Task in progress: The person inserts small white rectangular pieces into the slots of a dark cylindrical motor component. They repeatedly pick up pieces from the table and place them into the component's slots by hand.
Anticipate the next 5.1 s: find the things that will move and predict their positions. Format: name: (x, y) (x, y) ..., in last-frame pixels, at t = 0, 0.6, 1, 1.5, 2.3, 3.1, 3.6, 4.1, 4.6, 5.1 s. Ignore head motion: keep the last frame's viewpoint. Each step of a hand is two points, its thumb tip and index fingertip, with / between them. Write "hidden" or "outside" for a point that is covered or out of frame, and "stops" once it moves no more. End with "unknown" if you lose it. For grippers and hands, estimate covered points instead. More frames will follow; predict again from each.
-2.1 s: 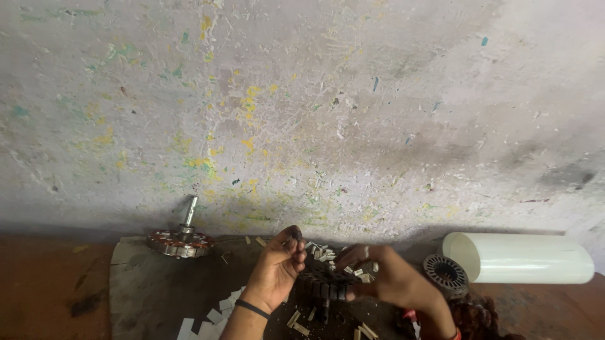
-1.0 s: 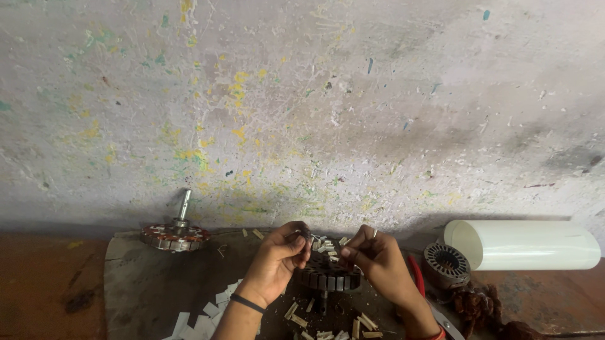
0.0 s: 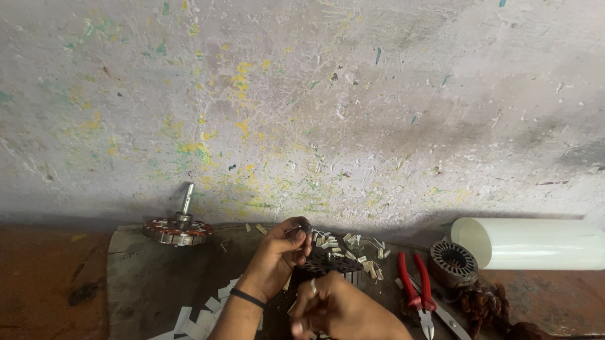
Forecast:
small dark ball of thin copper wire: (302, 226) (300, 225) (301, 224) (302, 224) (303, 225) (305, 225) (305, 224) (309, 223) (330, 237) (333, 235)
left hand: (302, 234)/(307, 227) (300, 232)/(302, 227) (301, 231)/(303, 224) (301, 231)/(305, 225) (303, 233)/(307, 227) (306, 232)/(308, 227) (305, 231)/(309, 226) (312, 231)/(311, 222) (328, 242)/(330, 229) (329, 240)/(329, 229)
right hand: (300, 332)/(301, 328) (337, 315)/(326, 294) (334, 274)/(332, 271) (345, 288)/(347, 288) (356, 271)/(359, 273) (339, 315)/(339, 318) (406, 244)/(410, 256) (428, 223)/(424, 221) (338, 257)/(337, 247) (334, 259)/(332, 247)

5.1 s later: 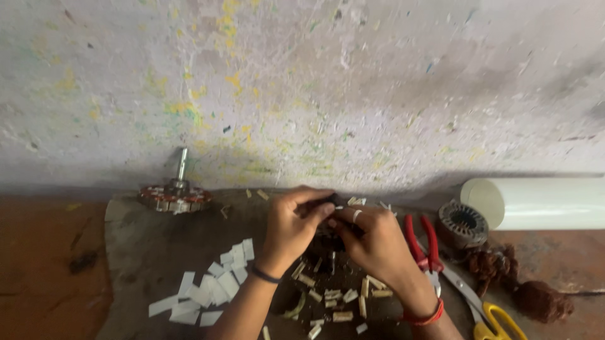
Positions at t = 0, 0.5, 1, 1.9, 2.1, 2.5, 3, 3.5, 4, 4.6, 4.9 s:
small dark ball of thin copper wire: (336, 200) (345, 207) (346, 211) (345, 217) (334, 204) (328, 204) (335, 209) (335, 218) (336, 221) (340, 227) (350, 248)
left hand: (331, 205)/(331, 194) (340, 215)/(342, 200) (338, 218)/(340, 203) (339, 220)/(342, 206) (324, 208)/(331, 196) (318, 207)/(326, 195) (329, 210)/(336, 202) (332, 220)/(337, 207) (333, 223)/(338, 213) (333, 229)/(341, 213) (345, 251)/(353, 240)
right hand: (337, 225)/(334, 213) (347, 209)/(348, 205) (353, 207)/(350, 200) (354, 212)/(354, 207) (337, 229)/(338, 220) (335, 231)/(331, 220) (347, 222)/(343, 218) (348, 226)/(343, 221) (347, 213)/(347, 211) (354, 232)/(359, 207) (354, 271)/(346, 248)

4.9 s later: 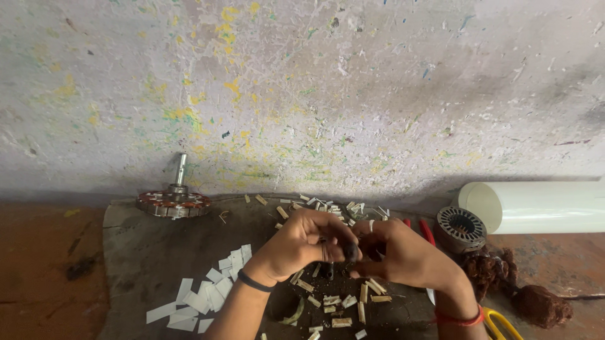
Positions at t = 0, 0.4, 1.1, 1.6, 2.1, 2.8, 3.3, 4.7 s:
small dark ball of thin copper wire: (351, 252) (359, 275) (312, 260) (304, 323) hidden hidden hidden (290, 219)
left hand: (345, 255)/(353, 244) (348, 277)/(359, 265) (306, 257)/(316, 244) (291, 318)/(310, 313) (297, 339)/(316, 330) (270, 339)/(278, 333) outside/(272, 332) (285, 226)/(293, 210)
right hand: (354, 275)/(347, 252) (360, 278)/(362, 274) (349, 235)/(355, 224) (353, 271)/(353, 260) (351, 280)/(346, 266) (331, 271)/(324, 264) (333, 259)/(330, 249) (334, 286)/(330, 290)

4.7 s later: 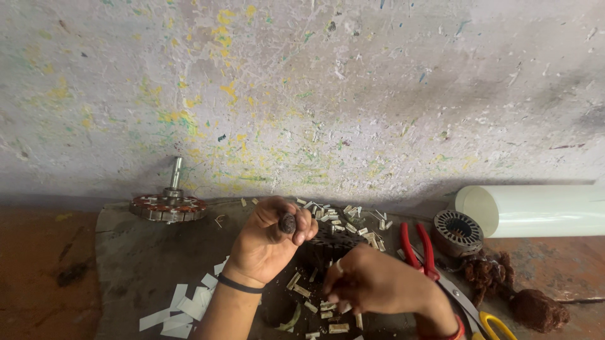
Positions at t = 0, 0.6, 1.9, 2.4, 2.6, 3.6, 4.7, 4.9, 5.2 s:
small dark ball of thin copper wire: (287, 224) (290, 205) (304, 296) (297, 280) (297, 280) (295, 199) (328, 215) (347, 230) (334, 217)
left hand: (282, 232)/(290, 215) (288, 218)/(290, 208) (286, 290)/(309, 276) (282, 276)/(301, 266) (285, 277)/(303, 266) (294, 213)/(294, 210) (322, 220)/(323, 209) (340, 234)/(344, 221) (328, 221)/(331, 209)
right hand: (331, 291)/(328, 296) (386, 224)/(378, 223) (355, 309)/(357, 304) (376, 213)/(367, 223) (407, 197)/(399, 220) (431, 249)/(448, 273) (344, 236)/(343, 230) (358, 217)/(356, 213) (343, 240)/(342, 232)

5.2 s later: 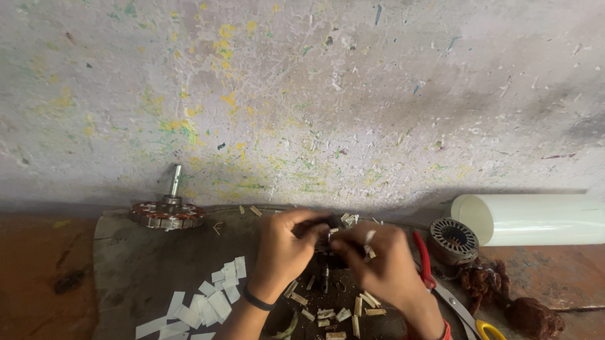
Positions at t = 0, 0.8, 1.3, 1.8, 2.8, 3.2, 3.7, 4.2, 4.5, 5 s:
small dark ball of thin copper wire: (332, 222) (330, 217) (329, 222) (335, 233) (342, 237) (348, 236) (359, 266) (328, 234) (335, 249) (282, 269)
left hand: (326, 226)/(329, 214) (321, 222)/(325, 208) (319, 226)/(326, 214) (329, 237)/(335, 228) (337, 243)/(346, 226) (346, 242)/(350, 227) (357, 276)/(363, 257) (326, 244)/(328, 224) (328, 259)/(334, 236) (275, 268)/(287, 254)
right hand: (341, 245)/(339, 236) (338, 246)/(336, 239) (336, 245)/(333, 237) (346, 233)/(344, 224) (349, 243)/(346, 228) (346, 251)/(342, 235) (353, 281)/(350, 264) (334, 249)/(334, 232) (353, 247)/(351, 238) (339, 238)/(340, 226)

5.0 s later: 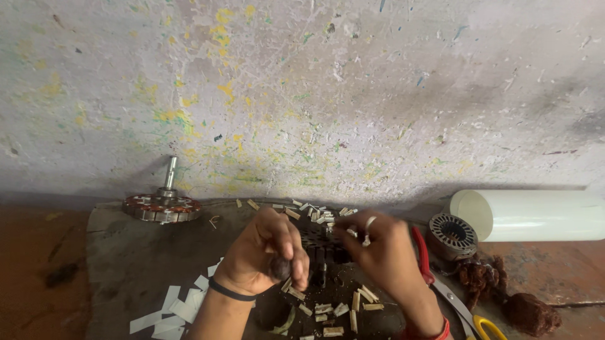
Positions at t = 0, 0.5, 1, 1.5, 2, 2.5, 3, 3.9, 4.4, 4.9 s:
small dark ball of thin copper wire: (280, 268) (256, 283) (259, 285) (263, 287) (279, 274) (284, 255) (320, 204) (338, 228) (333, 222) (333, 238)
left hand: (273, 267)/(285, 253) (255, 259)/(259, 270) (238, 334)/(253, 333) (252, 274)/(270, 275) (265, 269)/(284, 259) (277, 261)/(290, 242) (318, 213)/(318, 196) (333, 233)/(335, 220) (327, 224)/(328, 212) (329, 240)/(333, 229)
right hand: (337, 236)/(339, 224) (325, 280)/(319, 269) (335, 265)/(331, 255) (331, 232)/(337, 229) (350, 224)/(354, 224) (389, 209)/(394, 210) (358, 255)/(345, 226) (351, 230)/(351, 224) (335, 249)/(333, 242) (345, 240)/(342, 232)

